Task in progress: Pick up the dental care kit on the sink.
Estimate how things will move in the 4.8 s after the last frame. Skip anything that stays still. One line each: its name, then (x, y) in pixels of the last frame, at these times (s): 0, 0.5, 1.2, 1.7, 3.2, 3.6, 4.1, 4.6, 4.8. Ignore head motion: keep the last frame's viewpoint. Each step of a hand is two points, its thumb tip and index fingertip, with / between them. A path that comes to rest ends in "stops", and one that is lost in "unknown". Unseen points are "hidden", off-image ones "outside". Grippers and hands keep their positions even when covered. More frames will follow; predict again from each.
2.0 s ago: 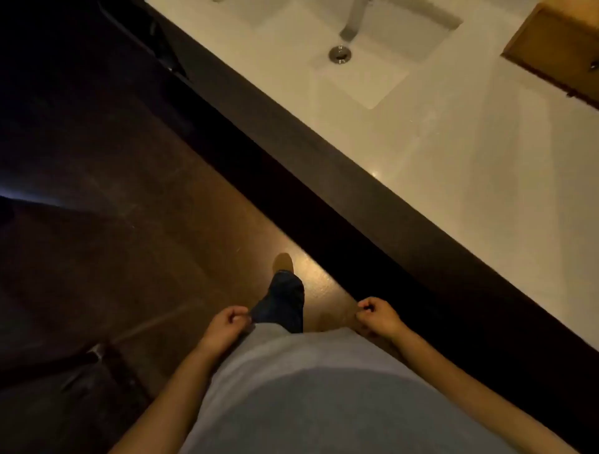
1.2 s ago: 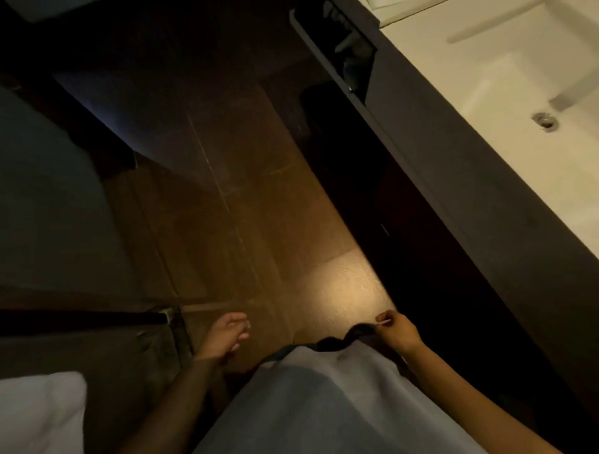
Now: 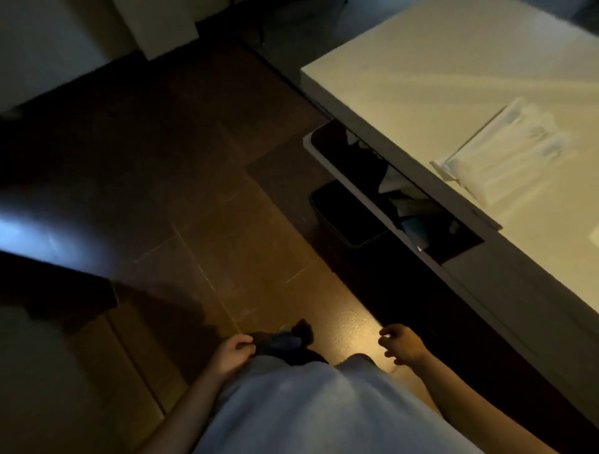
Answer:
white dental kit packet: (487, 139) (487, 139) (487, 139) (486, 140) (489, 132) (497, 123) (524, 135) (537, 211) (503, 269)
white dental kit packet: (498, 148) (498, 148) (498, 148) (490, 149) (496, 141) (505, 134) (523, 150) (530, 228) (495, 282)
white dental kit packet: (507, 157) (507, 157) (507, 157) (503, 162) (496, 164) (515, 156) (539, 172) (552, 261) (511, 381)
white dental kit packet: (520, 170) (520, 170) (520, 170) (522, 174) (490, 176) (494, 172) (514, 190) (530, 278) (484, 396)
left hand: (250, 353)/(250, 346) (283, 250)/(286, 247) (466, 127)/(471, 114) (484, 145)/(478, 138) (496, 157)/(496, 152) (496, 145)/(503, 141) (505, 149)/(509, 158) (513, 218)/(523, 219) (483, 265)/(491, 271)
right hand: (381, 341)/(380, 336) (389, 325)/(389, 322) (505, 168)/(526, 147) (487, 159)/(512, 143) (506, 154)/(523, 160) (516, 154)/(522, 151) (535, 176)/(553, 163) (541, 263)/(583, 263) (496, 378)/(524, 399)

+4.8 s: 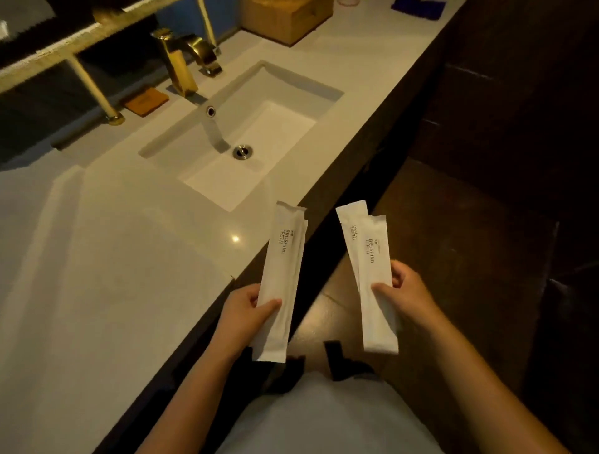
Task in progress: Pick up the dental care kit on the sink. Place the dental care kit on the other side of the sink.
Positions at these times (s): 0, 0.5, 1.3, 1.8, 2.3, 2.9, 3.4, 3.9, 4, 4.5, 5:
white dental kit packet: (279, 281) (354, 322) (444, 186) (460, 155) (433, 152) (436, 35) outside (377, 14) (378, 21) stops
white dental kit packet: (291, 286) (362, 328) (452, 188) (469, 153) (442, 146) (447, 25) outside (389, 8) (390, 13) (392, 12) (387, 19)
white dental kit packet: (360, 267) (498, 369) (544, 231) (543, 159) (480, 117) outside outside (389, 6) (389, 14) stops
white dental kit packet: (377, 284) (515, 383) (555, 240) (549, 164) (486, 120) outside outside (395, 9) (395, 17) (399, 11) (398, 10)
left hand: (279, 297)/(280, 287) (350, 342)/(342, 336) (445, 190)/(440, 190) (463, 161)/(468, 157) (443, 157)/(448, 153) (445, 33)/(447, 22) outside (390, 7)/(393, 3) (392, 13)/(393, 10) (407, 13)/(383, 1) (413, 29)/(391, 14)
right hand: (370, 284)/(372, 262) (504, 377)/(505, 365) (554, 239)/(553, 234) (547, 159)/(539, 157) (486, 115)/(478, 117) outside outside outside (396, 6)/(389, 6) (400, 16)/(388, 4) (403, 16)/(388, 8)

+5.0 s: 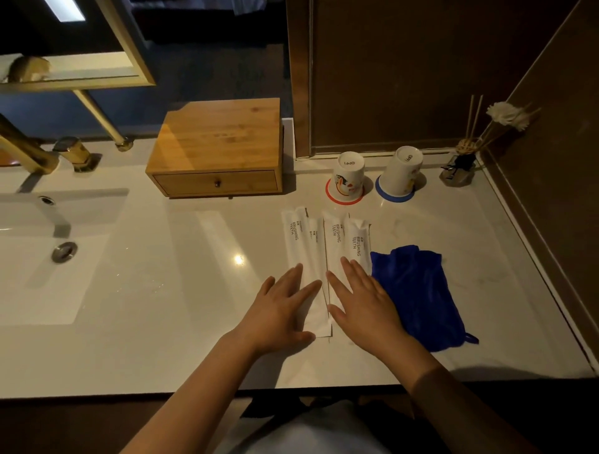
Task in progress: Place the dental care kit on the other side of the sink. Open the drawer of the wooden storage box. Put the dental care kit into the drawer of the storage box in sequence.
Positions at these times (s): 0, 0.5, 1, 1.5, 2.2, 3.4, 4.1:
wooden box drawer: (217, 183) (217, 183) (217, 183) (221, 184) (211, 212) (216, 226) (216, 226)
left hand: (316, 334)/(320, 276) (249, 267)/(259, 245) (184, 142)/(192, 119) (191, 148)/(202, 125) (190, 149)/(202, 125) (197, 151)/(207, 130) (195, 151)/(205, 128)
right hand: (327, 299)/(329, 263) (294, 269)/(301, 249) (205, 191)/(217, 183) (215, 186)/(218, 184) (205, 239)/(202, 240) (286, 267)/(301, 252) (302, 241)/(307, 252)

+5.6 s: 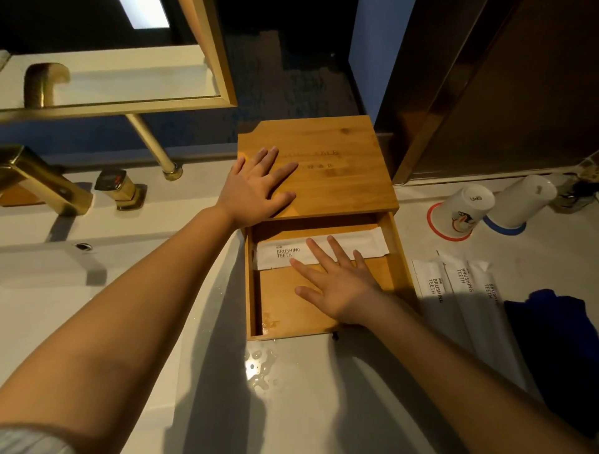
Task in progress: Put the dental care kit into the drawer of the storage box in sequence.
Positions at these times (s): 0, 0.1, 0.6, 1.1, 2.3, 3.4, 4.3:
white dental kit packet: (321, 248) (320, 239) (320, 231) stops
white dental kit packet: (446, 323) (446, 323) (446, 323) (445, 333) (329, 253) (321, 255) (321, 252)
right hand: (295, 287)/(291, 254) (294, 274)/(291, 242) (306, 269)/(303, 241) (427, 318)/(436, 302) (319, 274)/(314, 263) (304, 289)/(309, 255) (457, 325)/(468, 314)

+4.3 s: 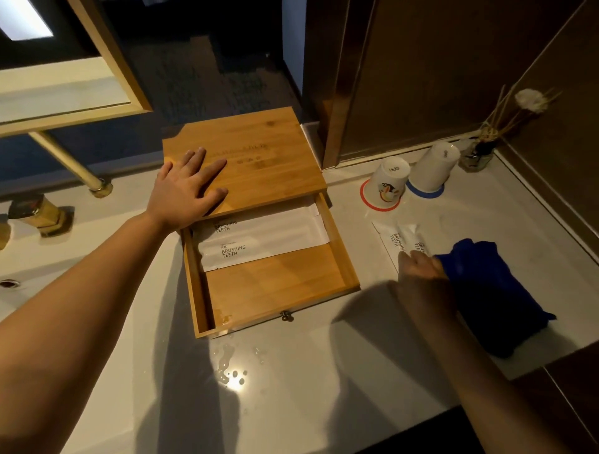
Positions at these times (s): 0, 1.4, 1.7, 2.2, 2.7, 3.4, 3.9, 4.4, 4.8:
white dental kit packet: (412, 281) (316, 160) (262, 248) (263, 273) (267, 274) stops
white dental kit packet: (436, 284) (436, 284) (436, 284) (436, 284) (436, 284) (412, 286) (388, 244) (255, 241) (264, 278)
right hand: (397, 285)/(405, 273) (321, 185)/(331, 189) (275, 256)/(274, 258) (256, 302)/(257, 271) (270, 290)/(267, 272) (403, 289)/(405, 276) (389, 235)/(393, 241) (268, 236)/(266, 233) (267, 290)/(272, 284)

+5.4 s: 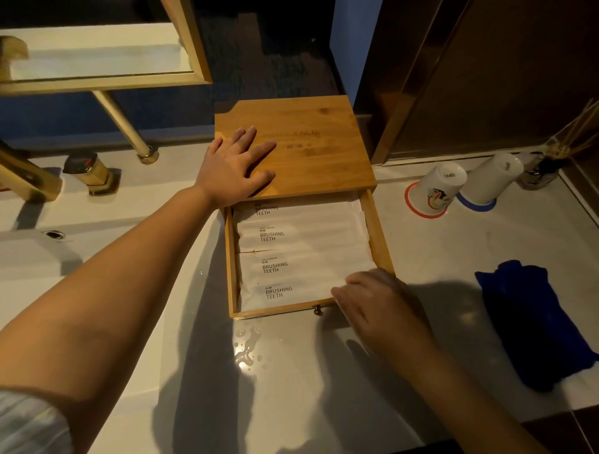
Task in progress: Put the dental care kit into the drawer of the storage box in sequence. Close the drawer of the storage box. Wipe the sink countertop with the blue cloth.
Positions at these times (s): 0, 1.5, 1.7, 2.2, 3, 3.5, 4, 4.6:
wooden box drawer: (308, 257) (309, 259) (309, 260) (303, 238) (299, 206) stops
left hand: (273, 169)/(273, 139) (272, 171)/(273, 139) (273, 171)/(275, 139) (273, 169)/(273, 139) (272, 169)/(273, 139) (273, 171)/(272, 140) (339, 319)/(328, 292) (437, 380)/(414, 330)
right hand: (340, 283)/(337, 301) (317, 308)/(315, 313) (310, 310)/(311, 306) (304, 267)/(303, 265) (296, 206)/(298, 206) (300, 206)/(300, 209) (393, 291)/(390, 274) (536, 341)/(521, 300)

